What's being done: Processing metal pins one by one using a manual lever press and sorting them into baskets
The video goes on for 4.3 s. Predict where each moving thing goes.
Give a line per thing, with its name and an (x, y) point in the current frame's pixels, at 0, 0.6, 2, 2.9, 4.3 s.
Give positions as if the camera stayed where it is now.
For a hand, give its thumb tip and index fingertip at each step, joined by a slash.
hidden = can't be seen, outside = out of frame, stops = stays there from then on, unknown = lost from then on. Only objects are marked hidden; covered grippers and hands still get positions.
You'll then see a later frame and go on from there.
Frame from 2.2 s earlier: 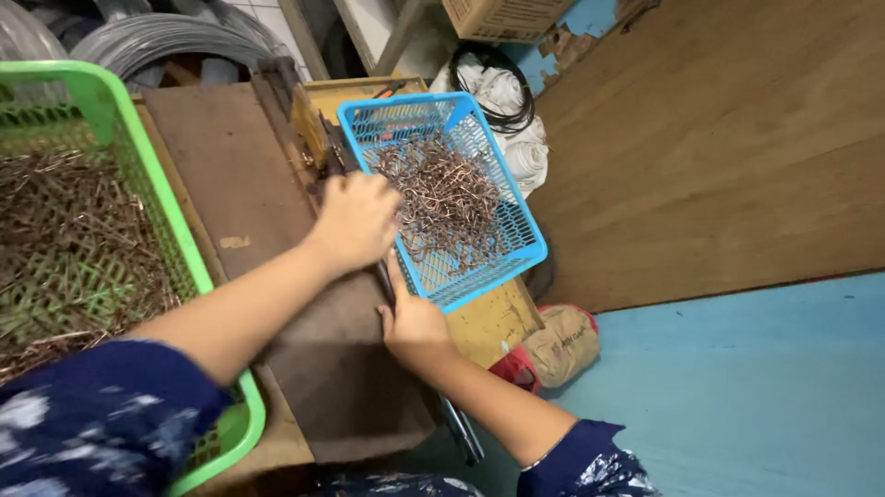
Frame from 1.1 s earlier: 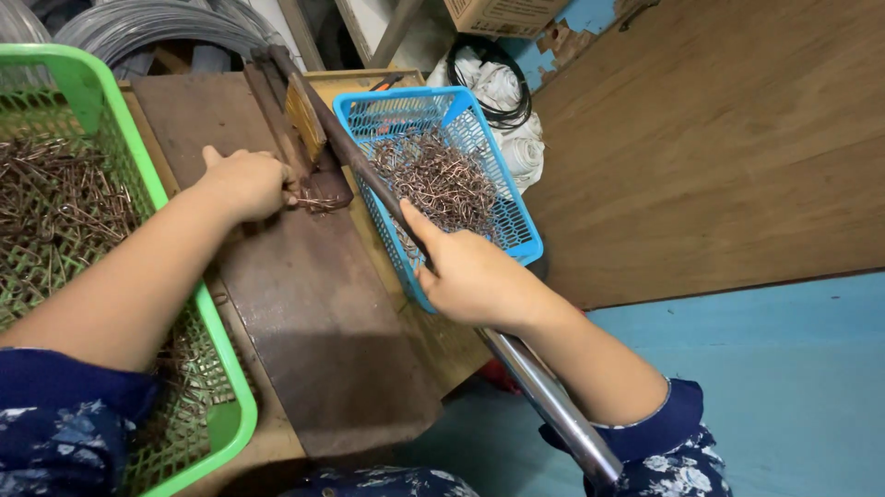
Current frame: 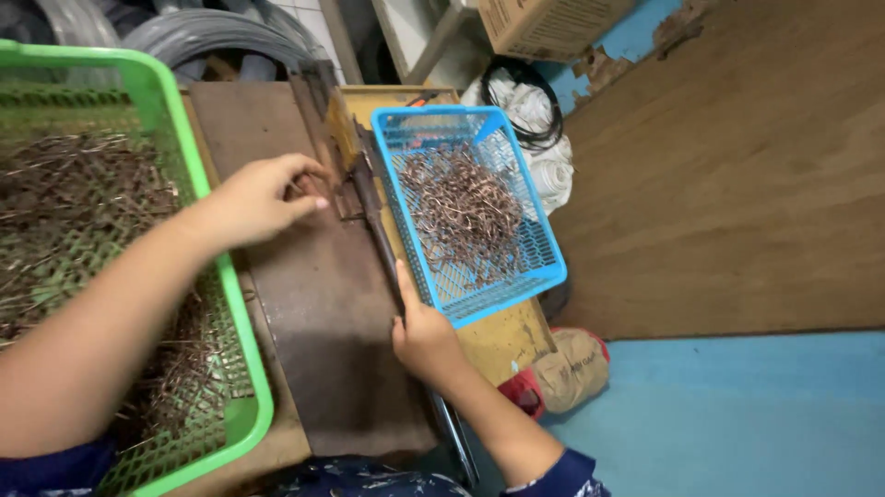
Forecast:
long metal press lever: (396, 286) (406, 283) (405, 277) (407, 275) (440, 248)
copper-colored metal pin: hidden hidden (97, 200) (150, 204) (321, 170)
left hand: (322, 205)/(327, 177) (250, 230)/(249, 205) (69, 178)/(94, 160) (134, 214)/(142, 194) (311, 174)/(314, 167)
right hand: (397, 323)/(400, 264) (408, 314)/(415, 256) (405, 312)/(410, 253) (407, 309)/(411, 251) (446, 298)/(441, 231)

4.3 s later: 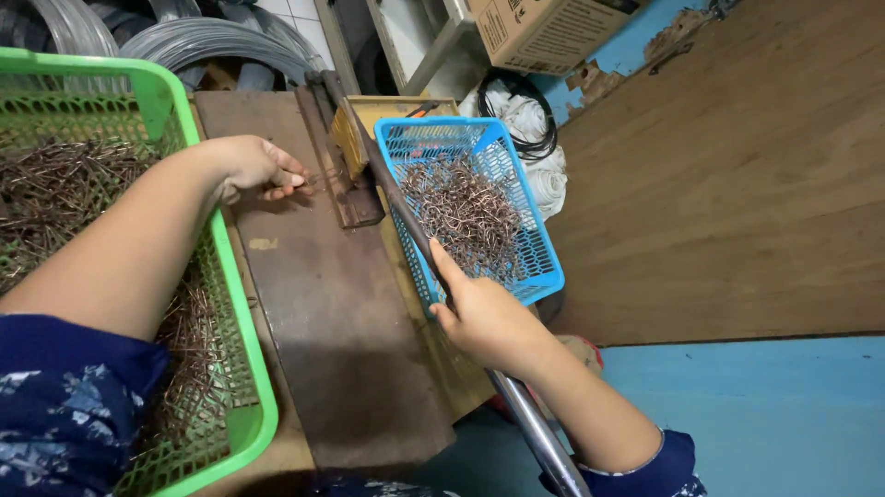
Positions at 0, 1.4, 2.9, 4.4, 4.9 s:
long metal press lever: (433, 262) (430, 270) (407, 296) (404, 290) (397, 288)
copper-colored metal pin: (312, 179) (324, 179) (344, 174) (335, 173) (335, 173)
left hand: (303, 184)/(306, 176) (312, 183)/(320, 178) (330, 173)/(327, 169) (458, 259)/(453, 222) (453, 269)/(449, 236)
right hand: (439, 313)/(434, 245) (433, 318)/(431, 250) (406, 335)/(407, 272) (403, 334)/(408, 284) (401, 327)/(405, 288)

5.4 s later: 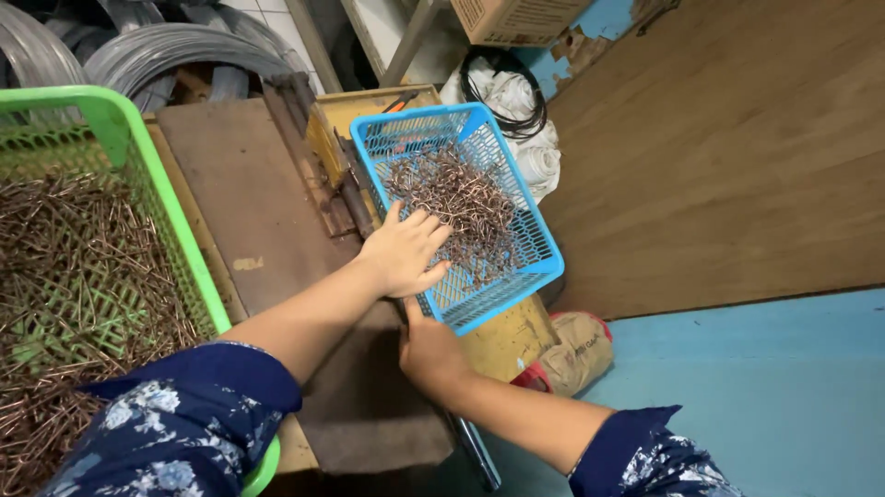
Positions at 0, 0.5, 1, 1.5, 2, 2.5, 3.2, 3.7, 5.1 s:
long metal press lever: (396, 290) (395, 292) (402, 302) (459, 237) (391, 294) (392, 296) (402, 288) stops
copper-colored metal pin: (318, 179) (313, 178) (308, 176) (325, 233) hidden hidden hidden hidden hidden
left hand: (449, 267)/(444, 234) (397, 228)/(387, 220) (294, 178)/(297, 179) (310, 225)/(298, 218) (240, 245)/(233, 226) (296, 209)/(289, 167) (107, 229)/(101, 210) (110, 273)/(59, 225) (95, 249)/(96, 223)
right hand: (405, 331)/(408, 296) (394, 329)/(390, 273) (405, 343)/(397, 269) (452, 258)/(432, 195) (392, 339)/(396, 274) (391, 336)/(397, 274) (401, 323)/(407, 262) (401, 324)/(407, 264) (397, 328)/(403, 267)

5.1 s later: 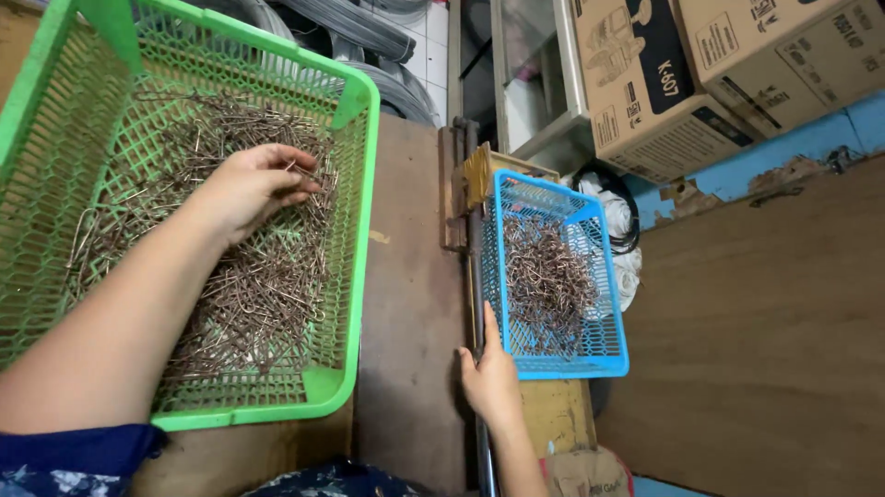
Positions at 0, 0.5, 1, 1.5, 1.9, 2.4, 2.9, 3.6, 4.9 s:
long metal press lever: (480, 320) (479, 321) (477, 320) (479, 319) (481, 325) (524, 302) (529, 308) (502, 317) (482, 319)
copper-colored metal pin: (293, 168) (317, 184) (310, 196) (331, 211) (352, 186) (403, 204) (426, 200) (452, 196) (478, 199)
left hand: (298, 181)/(310, 164) (311, 206)/(315, 164) (310, 193)/(313, 199) (319, 225)/(322, 221) (334, 207)/(329, 192) (403, 205)/(409, 199) (418, 202)/(421, 194) (439, 202)/(442, 195) (540, 309)/(536, 279)
right hand: (464, 353)/(490, 303) (465, 353)/(490, 302) (465, 353)/(489, 303) (464, 351)/(491, 301) (468, 356)/(494, 303) (517, 338)/(529, 283) (526, 342)/(535, 288) (497, 354)/(509, 303) (474, 354)/(483, 321)

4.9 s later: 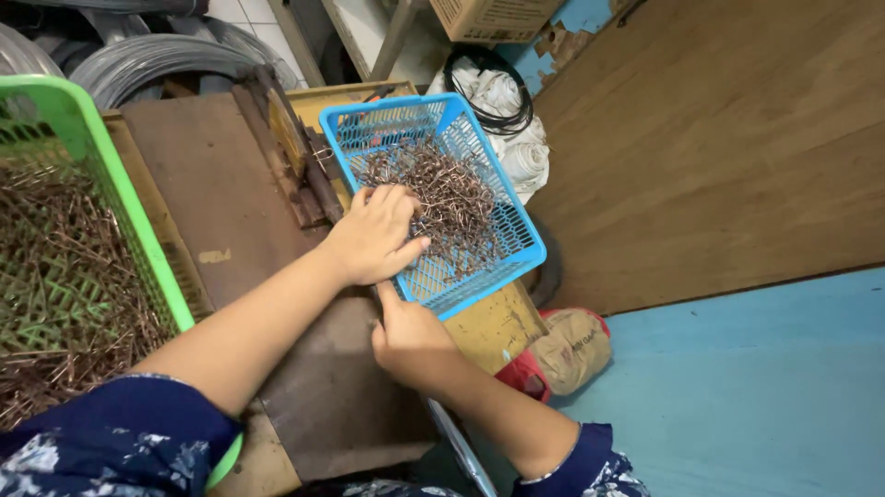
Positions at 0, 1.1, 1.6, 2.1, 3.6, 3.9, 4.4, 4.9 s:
long metal press lever: (373, 283) (369, 278) (370, 276) (372, 275) (411, 237) (379, 282) (371, 284) (372, 289)
copper-colored metal pin: (307, 156) (307, 156) (307, 156) (307, 156) (300, 223) hidden hidden hidden
left hand: (428, 244)/(414, 214) (426, 255)/(409, 230) (422, 254)/(410, 230) (423, 254)/(412, 226) (286, 222)/(287, 223) (245, 262)/(233, 263) (287, 191)/(276, 156) (279, 242)/(279, 213)
right hand: (378, 324)/(378, 283) (373, 330)/(374, 292) (373, 328)/(379, 291) (373, 325)/(381, 292) (400, 267)/(397, 192) (375, 329)/(382, 260) (371, 325)/(377, 267) (370, 325)/(377, 269)

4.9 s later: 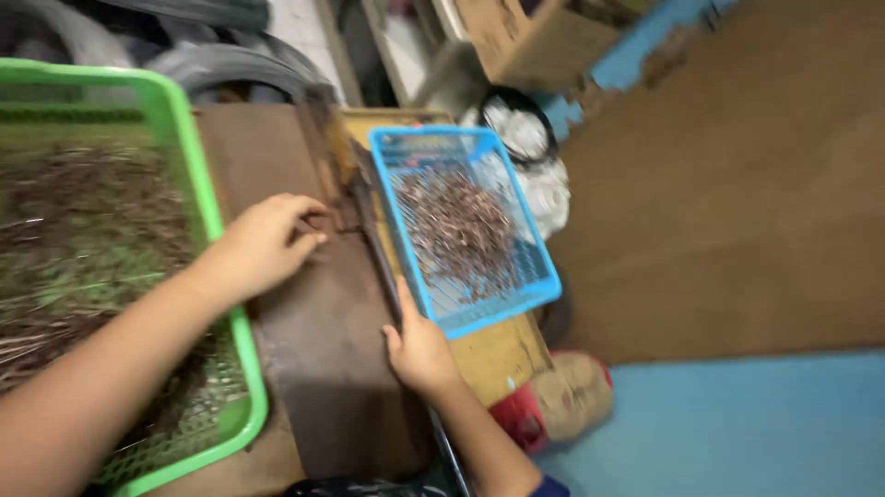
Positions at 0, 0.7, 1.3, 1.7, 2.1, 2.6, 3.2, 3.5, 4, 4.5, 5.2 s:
long metal press lever: (394, 298) (403, 293) (400, 294) (401, 293) (402, 292) (400, 292) (399, 294) (399, 294) (399, 294) (424, 279) (416, 266)
copper-colored metal pin: hidden hidden hidden hidden hidden (87, 190) (107, 204) (123, 201) (181, 230) (294, 191) (316, 182)
left hand: (319, 241)/(323, 215) (178, 228)/(125, 197) (170, 271)/(131, 246) (93, 260)/(120, 217) (86, 246)/(80, 185) (90, 197)/(85, 177) (116, 223)/(119, 186) (122, 209)/(130, 192) (179, 242)/(173, 223) (256, 198)/(258, 206) (292, 187)/(296, 185)
right hand: (388, 331)/(401, 280) (397, 324)/(409, 273) (394, 325)/(406, 274) (394, 324)/(406, 274) (394, 323)/(407, 274) (393, 322)/(405, 274) (394, 322)/(405, 274) (393, 324)/(404, 276) (391, 326)/(407, 269) (415, 309)/(421, 251) (418, 304)/(423, 247)

